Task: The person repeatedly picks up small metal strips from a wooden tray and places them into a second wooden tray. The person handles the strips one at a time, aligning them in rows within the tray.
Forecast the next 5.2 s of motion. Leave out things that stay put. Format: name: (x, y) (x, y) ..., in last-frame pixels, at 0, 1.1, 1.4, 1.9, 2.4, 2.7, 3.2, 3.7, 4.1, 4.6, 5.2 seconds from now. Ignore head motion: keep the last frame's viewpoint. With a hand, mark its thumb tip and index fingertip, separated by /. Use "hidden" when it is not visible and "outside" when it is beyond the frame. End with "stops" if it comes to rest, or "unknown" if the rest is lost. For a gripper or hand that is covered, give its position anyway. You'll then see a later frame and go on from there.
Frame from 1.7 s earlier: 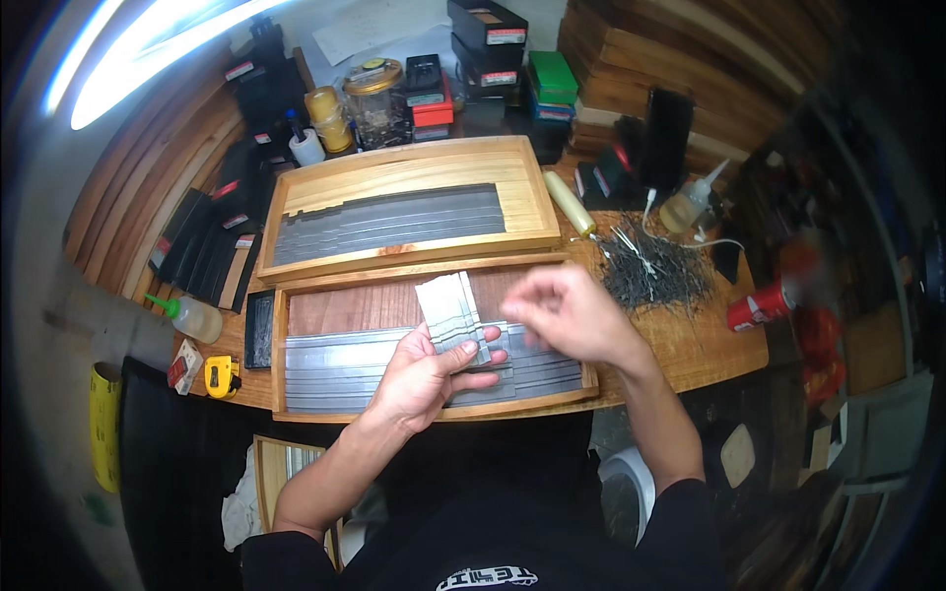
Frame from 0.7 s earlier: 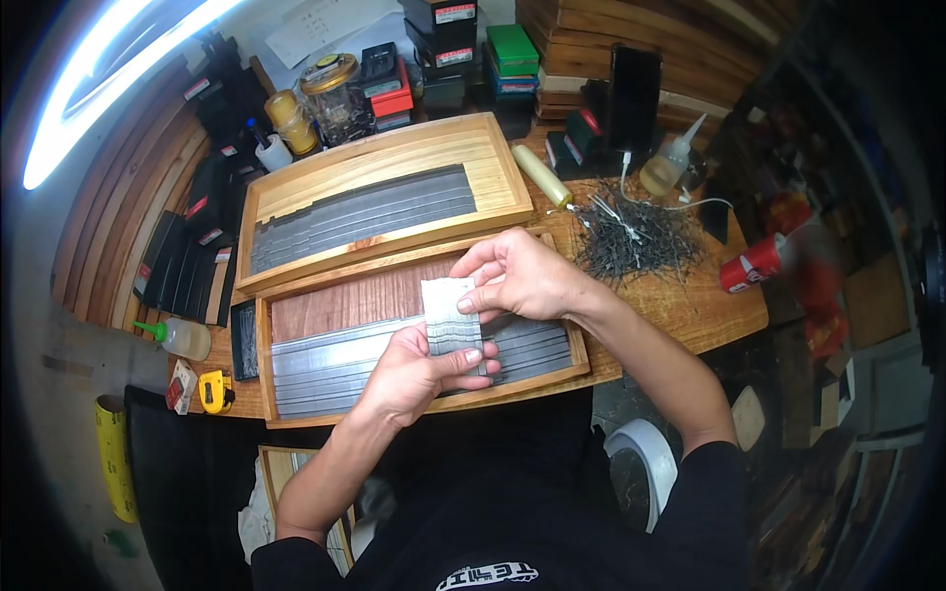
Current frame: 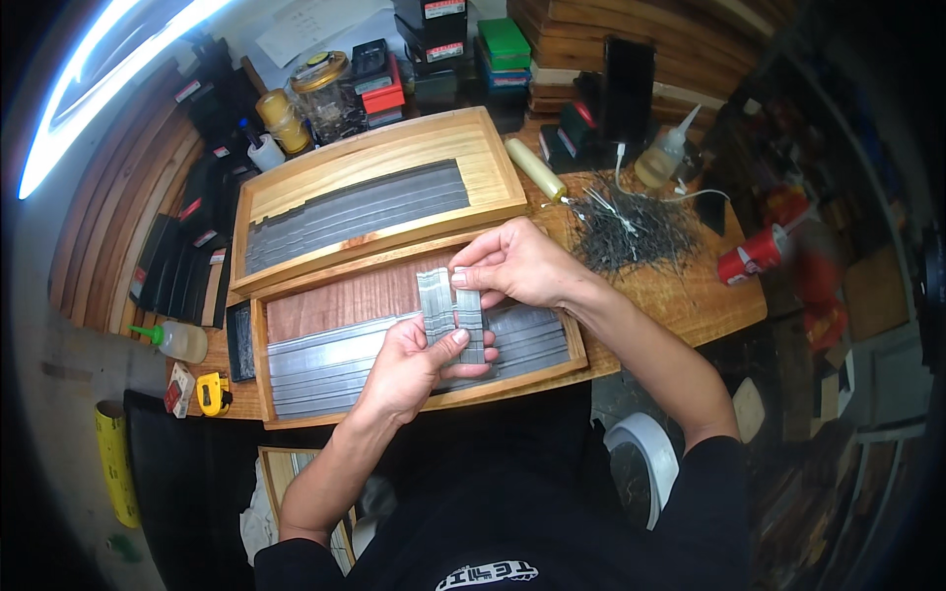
wide bunch of metal strips: (448, 315) (547, 409) (543, 407) (535, 415) (471, 321) (466, 317) (491, 422) (540, 414) (541, 415) (447, 339) (492, 312)
left hand: (465, 327)/(480, 314) (513, 396)/(524, 381) (510, 396)/(520, 382) (505, 402)/(524, 386) (492, 344)/(515, 339) (487, 337)/(511, 327) (472, 385)/(500, 364) (499, 397)/(541, 359) (500, 397)/(538, 359) (483, 349)/(511, 332) (504, 339)/(505, 317)
right hand: (454, 278)/(448, 269) (494, 284)/(500, 287) (489, 313)/(502, 334) (478, 254)/(482, 270) (468, 305)/(456, 281) (471, 291)/(460, 274) (502, 293)/(500, 288) (504, 282)/(506, 279) (520, 311)/(528, 331) (473, 264)/(462, 267) (485, 282)/(479, 270)

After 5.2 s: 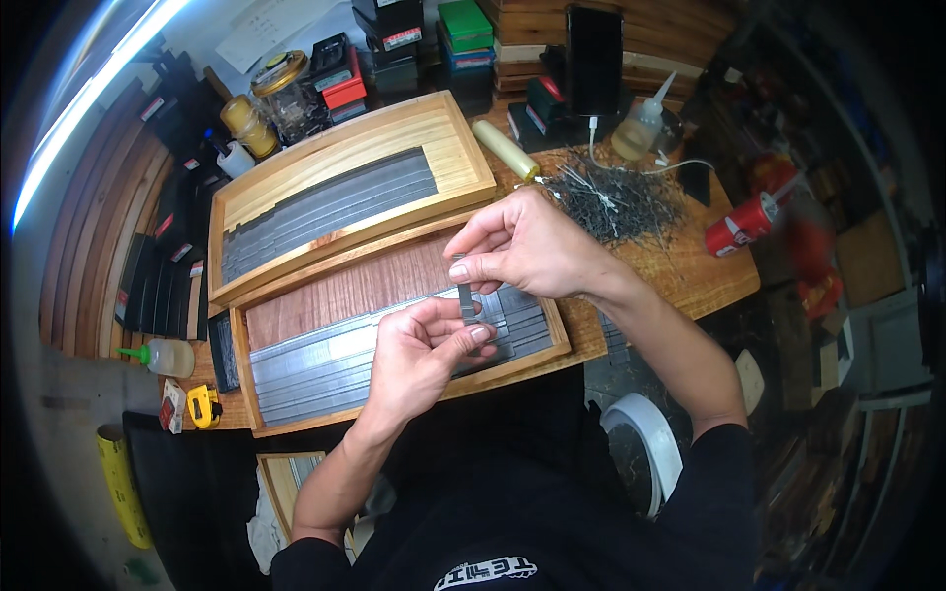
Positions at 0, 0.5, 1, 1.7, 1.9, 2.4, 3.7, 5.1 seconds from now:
wide bunch of metal strips: (466, 301) (517, 321) (516, 311) (514, 314) hidden hidden hidden hidden
bunch of grey metal strips: hidden hidden hidden hidden hidden (423, 169) (418, 159) (475, 308)
left hand: (482, 329)/(481, 305) (499, 373)/(496, 341) (520, 398)/(527, 342) (510, 384)/(521, 349) (511, 385)/(521, 350) (450, 339)/(447, 308) (370, 176)/(369, 154) (475, 294)/(508, 306)
right hand: (455, 272)/(449, 259) (495, 284)/(497, 279) (498, 268)/(505, 268) (501, 278)/(497, 286) (511, 297)/(508, 303) (449, 167)/(458, 158) (407, 171)/(438, 152) (459, 269)/(453, 254)

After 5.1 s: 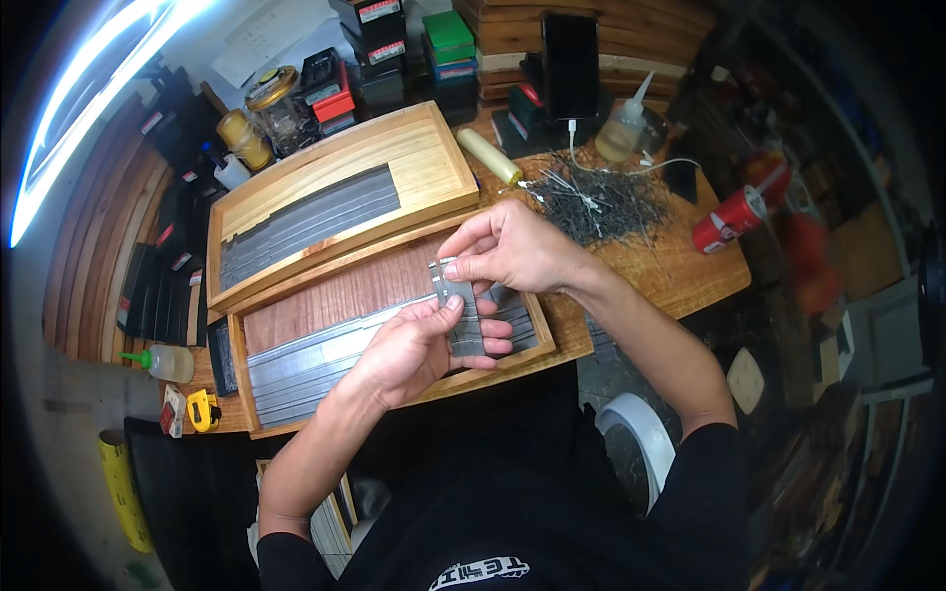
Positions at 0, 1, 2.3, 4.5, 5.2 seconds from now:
bunch of grey metal strips: (460, 309) (525, 412) (535, 383) (515, 371) (461, 291)
left hand: (459, 295)/(493, 306) (508, 392)/(528, 354) (504, 374)/(528, 339) (493, 374)/(507, 365) (483, 305)/(498, 323)
right hand: (444, 272)/(439, 258) (486, 283)/(481, 272) (512, 266)/(515, 259) (511, 267)/(512, 256) (495, 262)/(487, 241)

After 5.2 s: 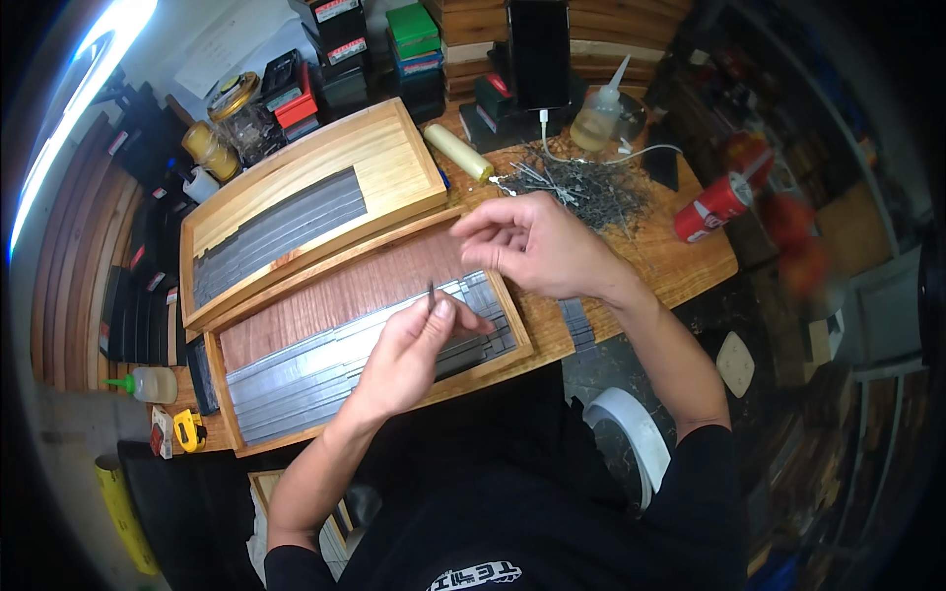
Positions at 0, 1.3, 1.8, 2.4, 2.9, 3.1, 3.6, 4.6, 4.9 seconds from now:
bunch of grey metal strips: (432, 298) (476, 312) (483, 321) hidden hidden hidden hidden hidden hidden
bunch of grey metal strips: hidden hidden hidden (359, 190) (359, 190) (359, 190) (367, 181) (412, 310) (415, 307)
left hand: (456, 311)/(474, 328) (486, 408)/(500, 348) (485, 411)/(493, 352) (451, 399)/(450, 373) (346, 259)/(330, 219) (359, 242)/(345, 204) (350, 233)/(338, 203) (420, 318)/(447, 321) (421, 311)/(451, 316)
right hand: (466, 265)/(458, 243) (466, 293)/(467, 276) (475, 293)/(491, 304) (392, 337)/(404, 355) (366, 207)/(382, 182) (363, 211)/(380, 182) (363, 199)/(388, 167) (404, 286)/(401, 270) (410, 279)/(406, 265)

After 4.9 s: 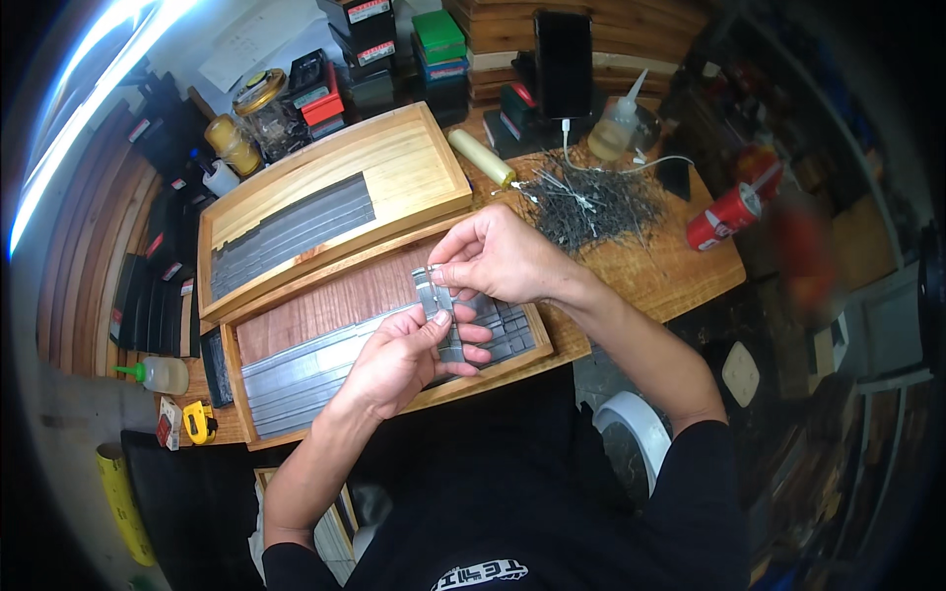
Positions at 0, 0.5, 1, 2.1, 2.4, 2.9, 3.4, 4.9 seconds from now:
bunch of grey metal strips: (438, 306) (433, 300) (463, 360) (512, 394) (511, 394) (511, 397) (514, 395) (509, 389)
left hand: (444, 309)/(472, 315) (446, 313)/(470, 312) (440, 355)/(458, 343) (479, 384)/(511, 362) (480, 384)/(510, 365) (481, 385)/(510, 366) (482, 384)/(502, 373) (483, 387)/(496, 383)
right hand: (434, 278)/(429, 265) (436, 276)/(429, 263) (483, 255)/(479, 253) (488, 280)/(487, 277) (497, 273)/(497, 270) (525, 295)/(525, 306) (487, 269)/(502, 271) (501, 296)/(508, 293)

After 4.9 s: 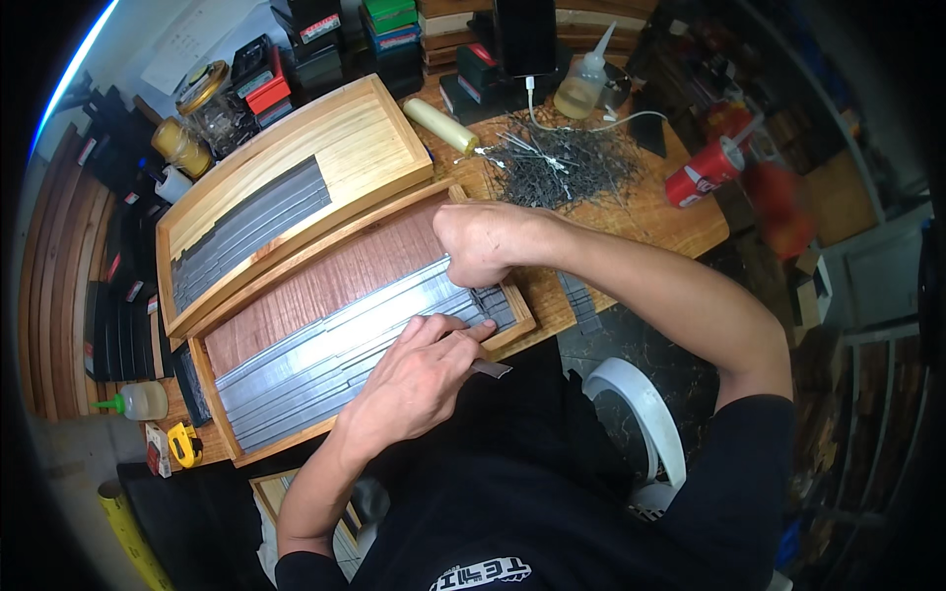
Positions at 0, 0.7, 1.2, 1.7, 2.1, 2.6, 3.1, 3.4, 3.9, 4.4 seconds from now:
bunch of grey metal strips: (492, 369) (490, 366) (492, 367) (482, 359) (466, 339) (458, 366) (480, 387) (473, 378) (363, 294) (352, 277)
left hand: (465, 370)/(478, 364) (466, 371)/(479, 361) (465, 367)/(476, 360) (463, 368)/(475, 361) (434, 343)/(444, 328) (418, 369)/(428, 358) (448, 388)/(455, 376) (438, 373)/(447, 368) (383, 299)/(413, 295) (374, 285)/(396, 283)
right hand: (474, 270)/(481, 267) (483, 269)/(492, 265) (470, 259)/(492, 263) (465, 262)/(480, 270) (472, 258)/(487, 263) (462, 259)/(480, 264) (418, 259)/(437, 263) (437, 247)/(448, 259) (363, 249)/(381, 256) (348, 198)/(350, 210)

